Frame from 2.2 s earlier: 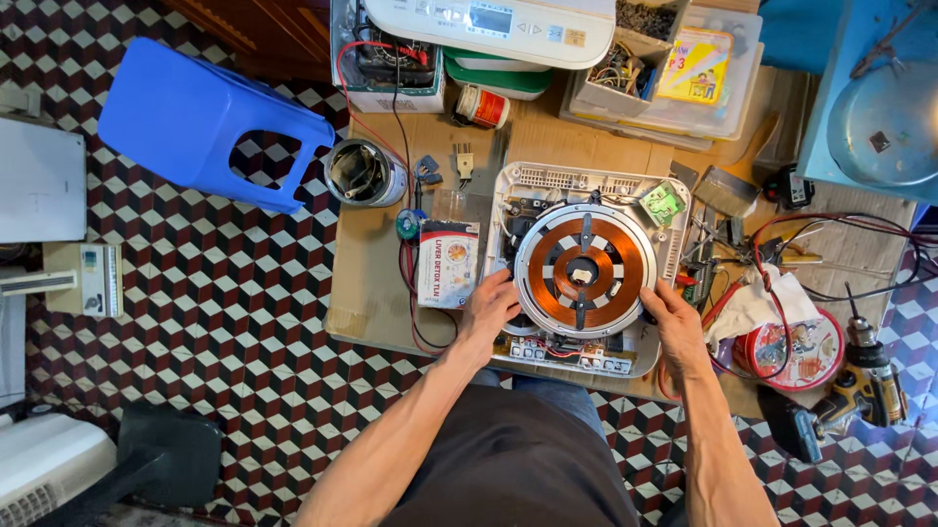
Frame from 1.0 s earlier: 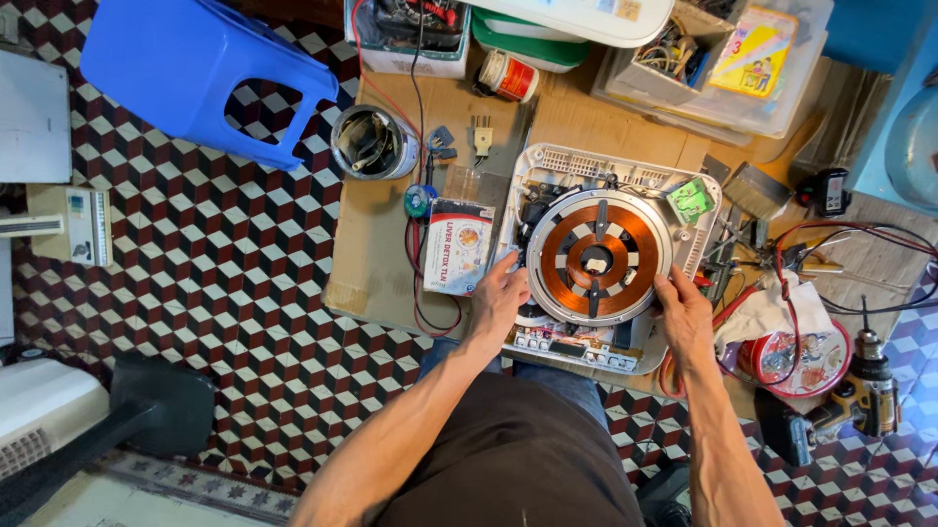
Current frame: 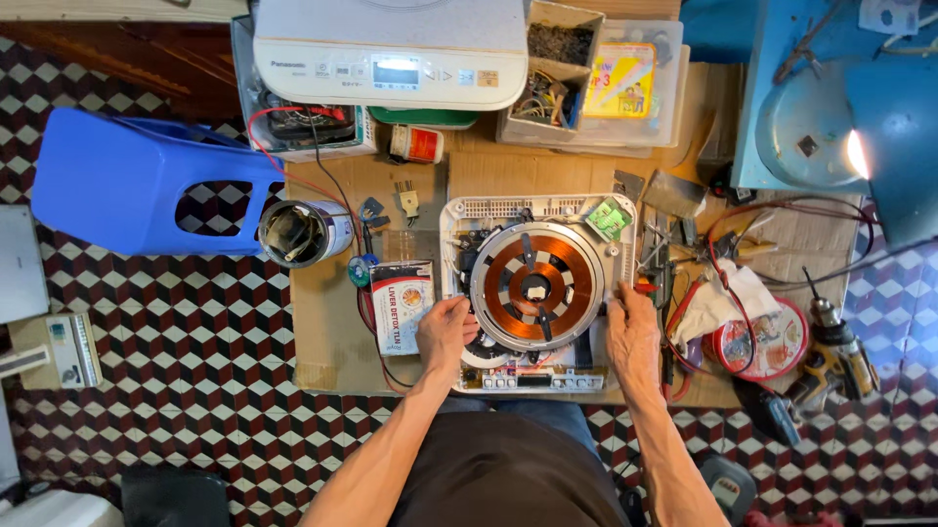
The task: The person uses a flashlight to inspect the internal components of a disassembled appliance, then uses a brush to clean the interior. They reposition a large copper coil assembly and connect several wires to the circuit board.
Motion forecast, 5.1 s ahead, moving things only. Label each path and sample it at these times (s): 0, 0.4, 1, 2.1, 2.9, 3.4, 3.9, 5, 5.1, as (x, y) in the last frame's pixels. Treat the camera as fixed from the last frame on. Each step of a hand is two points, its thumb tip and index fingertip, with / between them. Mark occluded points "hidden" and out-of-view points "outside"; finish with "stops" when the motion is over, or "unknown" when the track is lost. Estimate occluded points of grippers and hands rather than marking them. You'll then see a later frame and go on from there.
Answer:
round copper coil assembly: (536, 287) (546, 283) (539, 309) stops
thin red wires with white connector: (520, 366) (520, 366) (520, 366) (503, 389) (514, 383) (522, 383) (525, 380) (535, 383) (535, 382)
left hand: (464, 299)/(464, 297) (469, 300)/(467, 295) (505, 382)/(500, 371) (456, 414)/(452, 397) (508, 403)/(498, 397) (515, 402)/(508, 393) (514, 396)/(508, 388) (541, 397)/(529, 389) (539, 394)/(532, 389)
right hand: (615, 299)/(622, 281) (628, 310)/(622, 303) (581, 399)/(576, 394) (519, 412)/(520, 392) (528, 392)/(532, 386) (533, 396)/(535, 387) (538, 397)/(540, 386) (555, 382)/(548, 385) (553, 379)/(547, 383)

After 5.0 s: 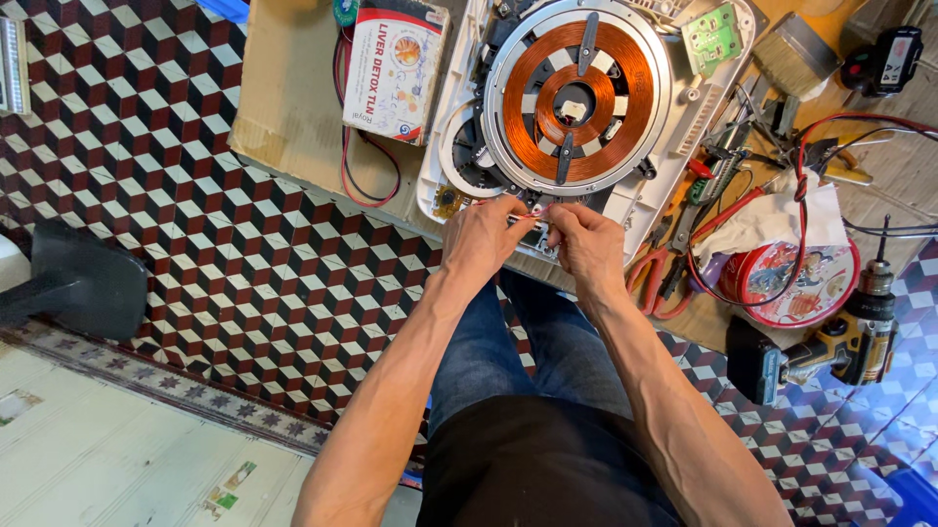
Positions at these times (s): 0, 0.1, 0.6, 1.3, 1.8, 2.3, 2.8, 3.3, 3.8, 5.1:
thin red wires with white connector: (529, 217) (529, 215) (527, 211) (526, 203) (506, 201) (530, 205) (532, 203) (536, 199) (537, 198) (525, 200)
left hand: (532, 222)/(521, 214) (532, 218)/(525, 216) (528, 208)/(518, 203) (529, 205)/(523, 204) (478, 209)/(477, 206) (476, 234)/(474, 217) (502, 211)/(505, 193) (512, 208)/(512, 191) stops
right hand: (556, 211)/(545, 215) (555, 207)/(546, 212) (545, 201)/(541, 207) (545, 198)/(537, 201) (546, 199)/(546, 205) (593, 212)/(578, 200) (572, 211)/(558, 215) (574, 201)/(556, 200) (564, 212)/(559, 199) (558, 200)/(546, 195)

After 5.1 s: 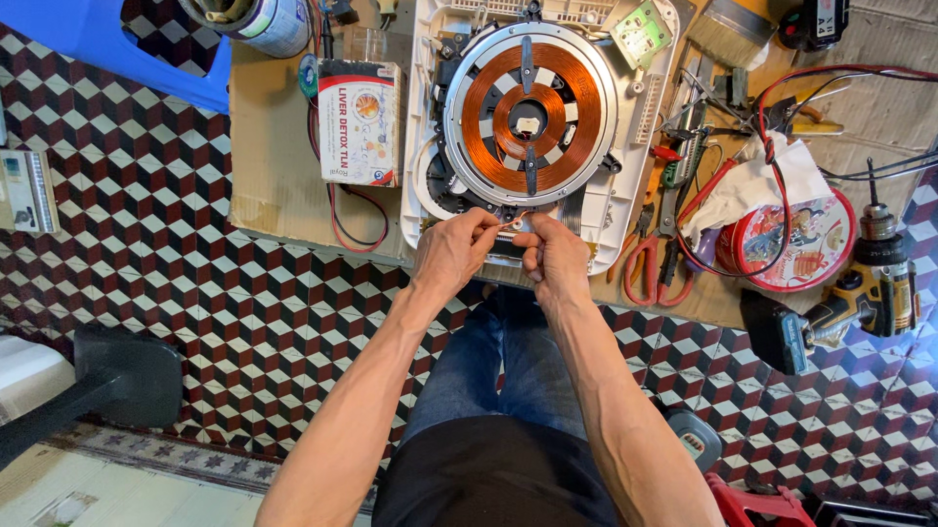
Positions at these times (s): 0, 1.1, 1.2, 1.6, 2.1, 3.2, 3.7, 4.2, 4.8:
thin red wires with white connector: (509, 224) (519, 223) (518, 220) (516, 216) (527, 224) (539, 222) (544, 219) (543, 224) (534, 222)
left hand: (495, 230)/(492, 223) (493, 228)/(490, 220) (493, 226)/(491, 218) (493, 223)/(488, 207) (525, 234)/(523, 219) (538, 231)/(531, 218) (535, 230)/(526, 224) (538, 238)/(528, 226) (526, 230)/(518, 226)
right hand: (538, 218)/(527, 216) (547, 214)/(537, 219) (544, 215)/(534, 216) (540, 215)/(528, 220) (536, 218)/(527, 228) (561, 209)/(554, 216) (563, 208)/(557, 217) (556, 215)/(550, 222) (550, 212)/(540, 223)

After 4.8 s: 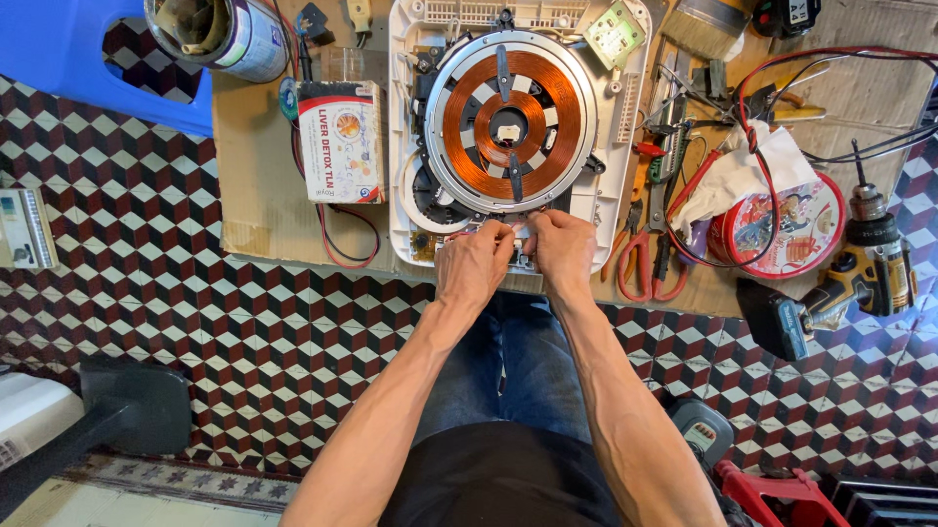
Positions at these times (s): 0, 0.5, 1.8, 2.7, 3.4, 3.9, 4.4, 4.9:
thin red wires with white connector: (520, 228) (499, 225) (512, 235) (514, 235) (507, 229) (518, 229) (521, 224) (521, 219)
left hand: (512, 238)/(504, 234) (487, 227)/(483, 224) (505, 240)/(504, 233) (510, 241)/(505, 237) (501, 235)/(495, 237) (510, 236)/(505, 235) (517, 225)/(519, 228) (516, 217)/(518, 221)

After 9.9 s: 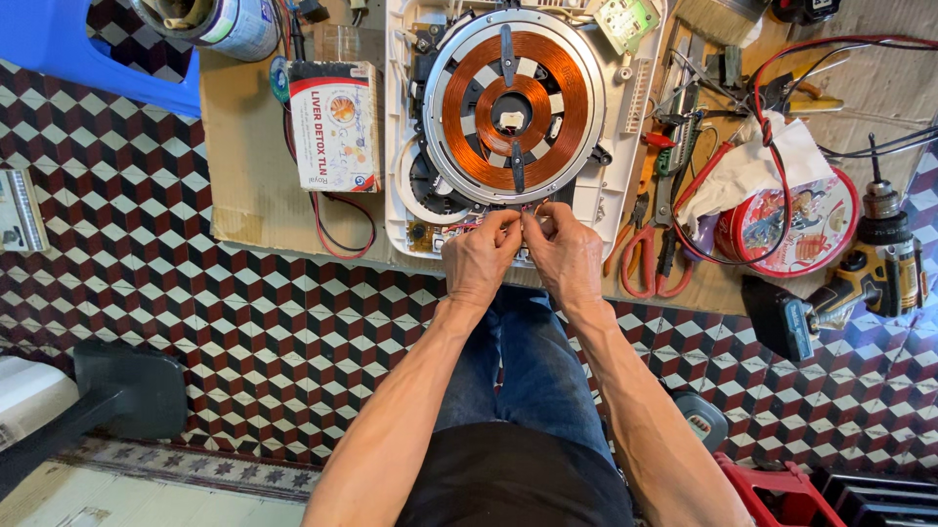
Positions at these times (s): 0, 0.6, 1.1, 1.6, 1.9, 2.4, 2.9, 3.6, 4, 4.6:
left hand: (519, 224)/(515, 218) (518, 223)/(515, 218) (517, 220)/(512, 216) (518, 218)/(515, 215) (519, 217)/(517, 214) (519, 217)/(518, 213) (521, 215)/(518, 210) (519, 244)/(523, 235) (517, 219)/(529, 229) (513, 213)/(531, 233)

